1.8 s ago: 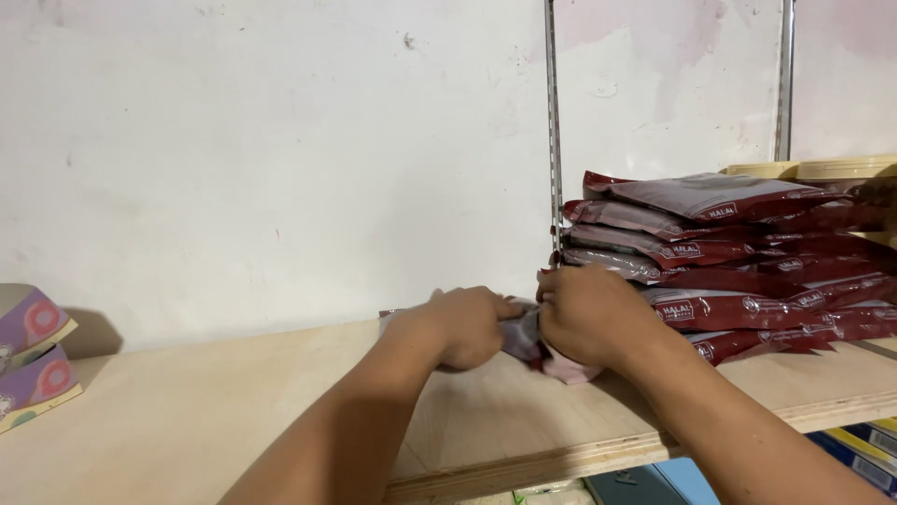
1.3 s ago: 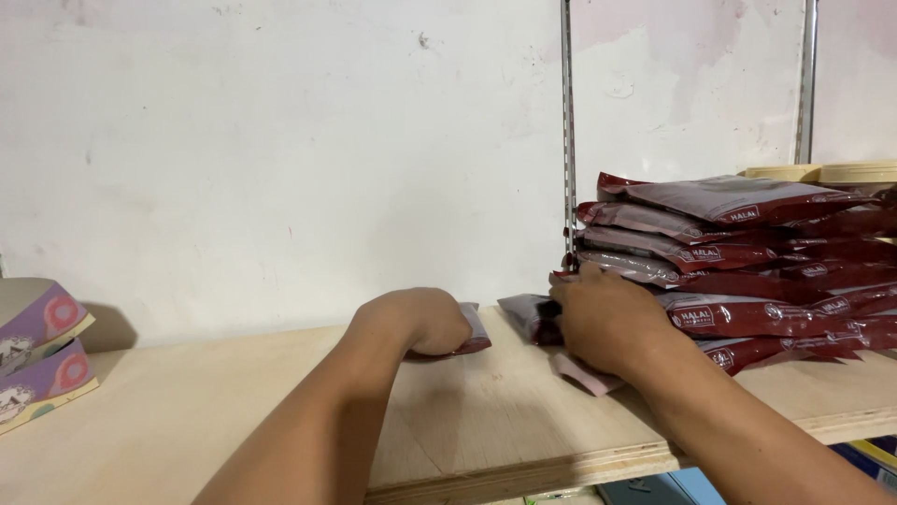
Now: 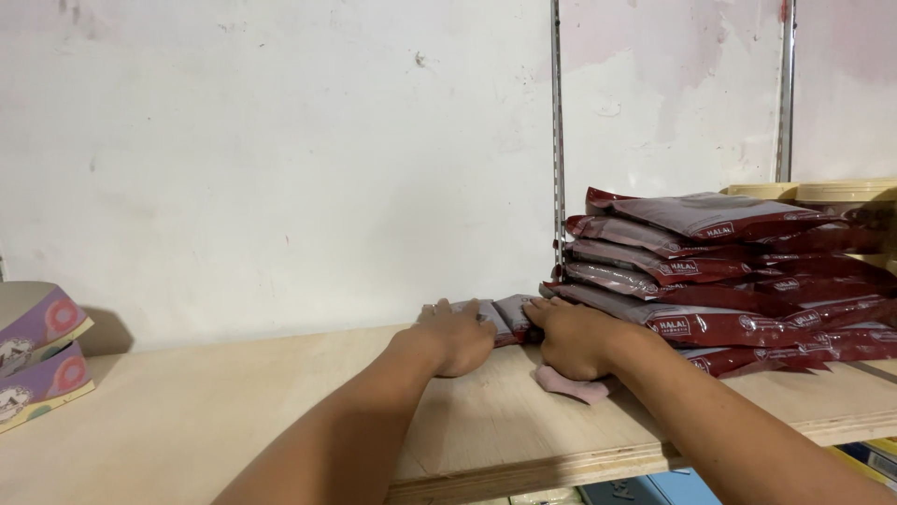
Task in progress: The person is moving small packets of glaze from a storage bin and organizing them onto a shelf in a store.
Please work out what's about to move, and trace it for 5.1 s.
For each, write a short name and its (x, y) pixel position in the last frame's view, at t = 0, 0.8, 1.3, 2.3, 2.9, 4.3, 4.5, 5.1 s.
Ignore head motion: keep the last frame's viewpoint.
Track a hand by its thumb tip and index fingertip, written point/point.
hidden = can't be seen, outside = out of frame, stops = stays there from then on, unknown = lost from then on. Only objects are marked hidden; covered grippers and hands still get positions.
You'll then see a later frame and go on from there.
pink wiping cloth: (572, 384) (580, 455) outside hidden hidden outside outside hidden
left hand: (479, 339)/(485, 335) (540, 433)/(495, 448) outside outside outside outside outside outside
right hand: (553, 350)/(533, 303) (554, 371)/(561, 342) outside outside outside outside outside outside

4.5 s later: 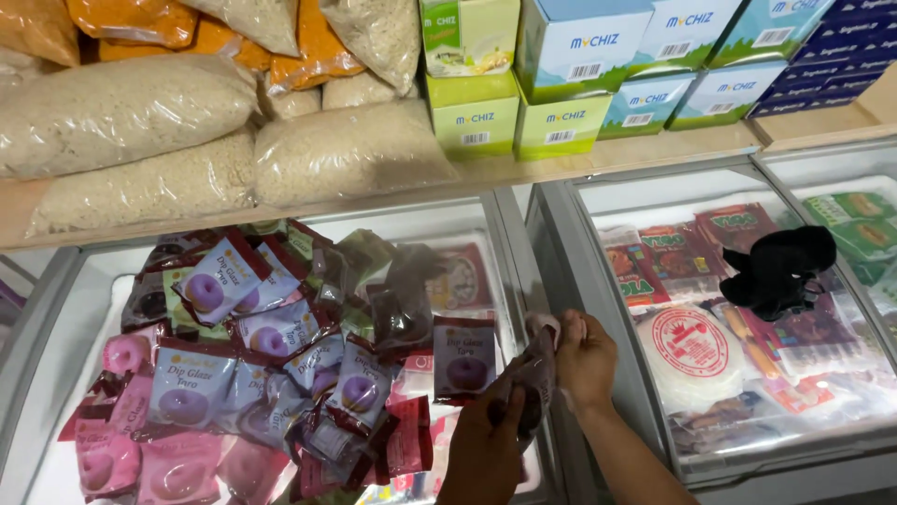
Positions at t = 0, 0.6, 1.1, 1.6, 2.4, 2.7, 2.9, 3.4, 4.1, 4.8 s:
dark chocolate glaze packet: (527, 386) (486, 361) (479, 363) (453, 352) (411, 396) (368, 396) (378, 397) (341, 362) (339, 424) (319, 414)
pink wiping cloth: (544, 330) hidden hidden (457, 327) (432, 359) (432, 366) (431, 371) (431, 382) (366, 411) (323, 403)
left hand: (516, 388)/(515, 376) (458, 358)/(457, 346) (438, 352)/(450, 338) (445, 362)/(463, 356) (373, 362)/(415, 376) (354, 365)/(394, 387) (354, 367)/(382, 396) (290, 331)/(323, 351) (316, 408)/(335, 394) (289, 375)/(301, 392)
right hand: (569, 317)/(555, 320) (541, 323)/(496, 323) (509, 334)/(481, 334) (473, 334)/(473, 302) (446, 369)/(429, 341) (375, 431)/(355, 404) (355, 460)/(352, 422) (427, 401)/(423, 374) (380, 414)/(361, 388) (312, 410)/(314, 402)

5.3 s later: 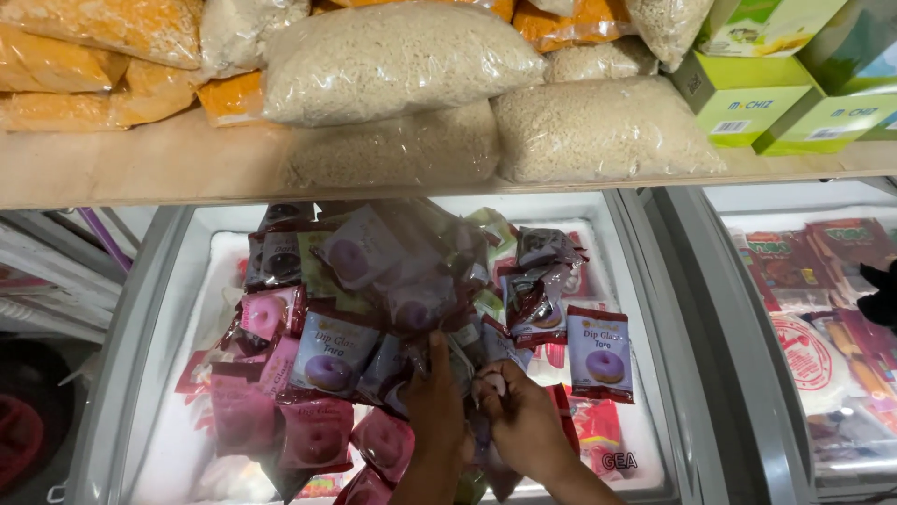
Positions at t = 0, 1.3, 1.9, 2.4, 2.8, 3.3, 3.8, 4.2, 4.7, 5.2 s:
dark chocolate glaze packet: (465, 386) (495, 367) (530, 367) (495, 354) (512, 350) (586, 284) outside hidden outside outside
pink wiping cloth: (492, 384) (518, 343) (534, 411) (545, 427) (563, 436) (710, 263) outside hidden outside outside
left hand: (436, 340)/(446, 345) (506, 350)/(509, 357) (499, 332)/(520, 336) (484, 320)/(479, 323) (481, 311)/(474, 306) (514, 242)/(542, 233) outside unknown
right hand: (481, 388)/(483, 383) (524, 329)/(522, 298) (539, 346)/(525, 332) (562, 329)/(523, 338) (523, 359)/(524, 358) (653, 253)/(626, 228) outside unknown

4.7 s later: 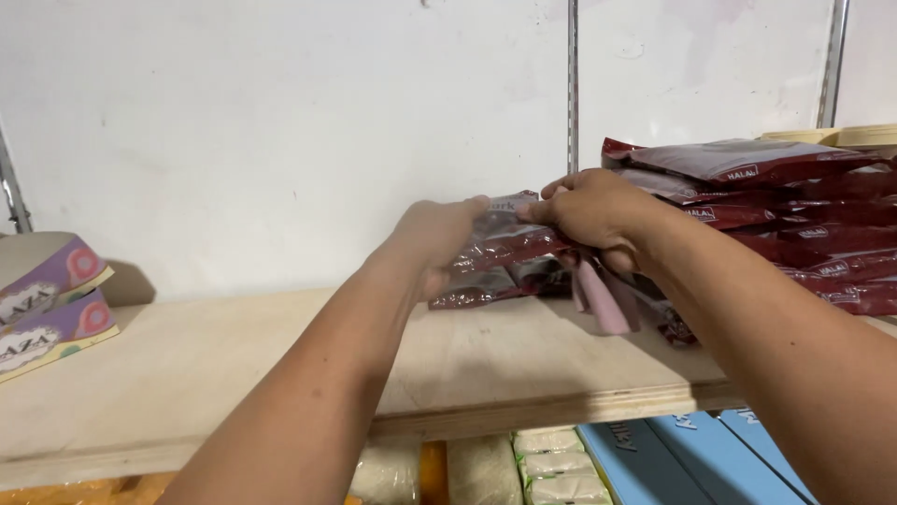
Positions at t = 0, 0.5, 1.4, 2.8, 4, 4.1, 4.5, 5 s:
dark chocolate glaze packet: (502, 236) (527, 255) (540, 260) hidden hidden hidden hidden hidden
pink wiping cloth: (603, 295) (591, 256) (598, 275) hidden outside outside outside outside
left hand: (484, 201)/(494, 222) (529, 243)/(519, 252) (524, 251)/(517, 251) outside outside outside outside outside
right hand: (519, 211)/(529, 218) (555, 176)/(557, 164) (557, 236)/(526, 219) outside outside outside outside outside

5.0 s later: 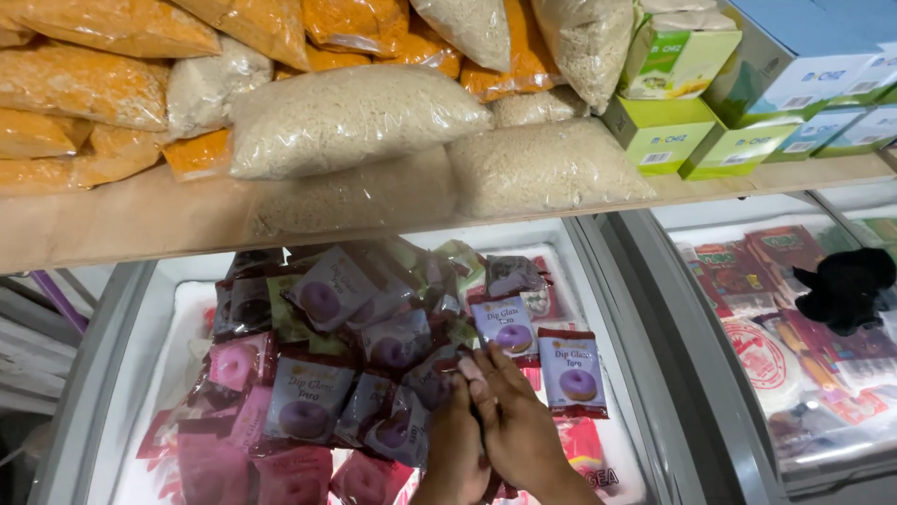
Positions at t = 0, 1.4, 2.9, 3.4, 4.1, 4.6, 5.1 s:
dark chocolate glaze packet: (469, 386) (517, 407) (511, 426) (501, 397) (495, 379) (498, 384) (484, 382)
pink wiping cloth: (472, 373) (546, 331) hidden hidden (518, 407) (518, 368) (500, 391)
left hand: (454, 377)/(477, 385) (483, 385)/(491, 413) (501, 378)/(499, 384) (462, 377)/(487, 385) (478, 385)/(493, 384) (510, 407)/(512, 378) (475, 378)/(489, 379)
right hand: (483, 382)/(486, 349) (554, 321)/(543, 322) (525, 373)/(513, 374) (515, 366)/(503, 368) (508, 428)/(507, 410) (522, 372)/(516, 356) (521, 366)/(508, 372)

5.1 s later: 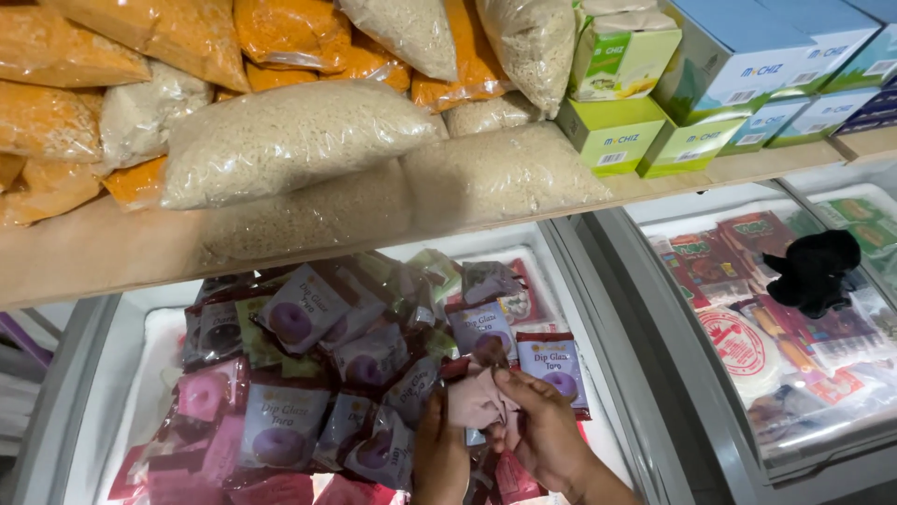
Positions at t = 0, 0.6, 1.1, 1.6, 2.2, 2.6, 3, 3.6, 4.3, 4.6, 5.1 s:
dark chocolate glaze packet: (469, 393) (489, 423) (495, 416) (481, 399) (465, 387) (473, 389) (484, 392) (496, 394) (550, 345) (573, 349) (581, 334)
pink wiping cloth: (484, 403) (506, 450) (509, 399) (518, 387) (496, 433) (498, 403) (525, 388) (519, 383) (568, 313) (596, 317) (653, 327)
left hand: (459, 390)/(474, 389) (473, 393)/(481, 422) (466, 373)/(474, 418) (471, 368)/(480, 367) (441, 360)/(446, 379) (465, 370)/(463, 375) (483, 381)/(467, 365) (501, 407)/(491, 371) (536, 313)/(526, 305) (536, 324)/(503, 321) (561, 338)/(546, 320)
right hand: (504, 376)/(490, 382) (487, 443)/(511, 439) (490, 401)/(504, 388) (497, 380)/(493, 372) (494, 438)/(494, 427) (481, 393)/(475, 388) (503, 378)/(495, 377) (504, 380)/(494, 378) (569, 307)/(547, 326) (588, 302)/(544, 320) (642, 274)/(608, 297)

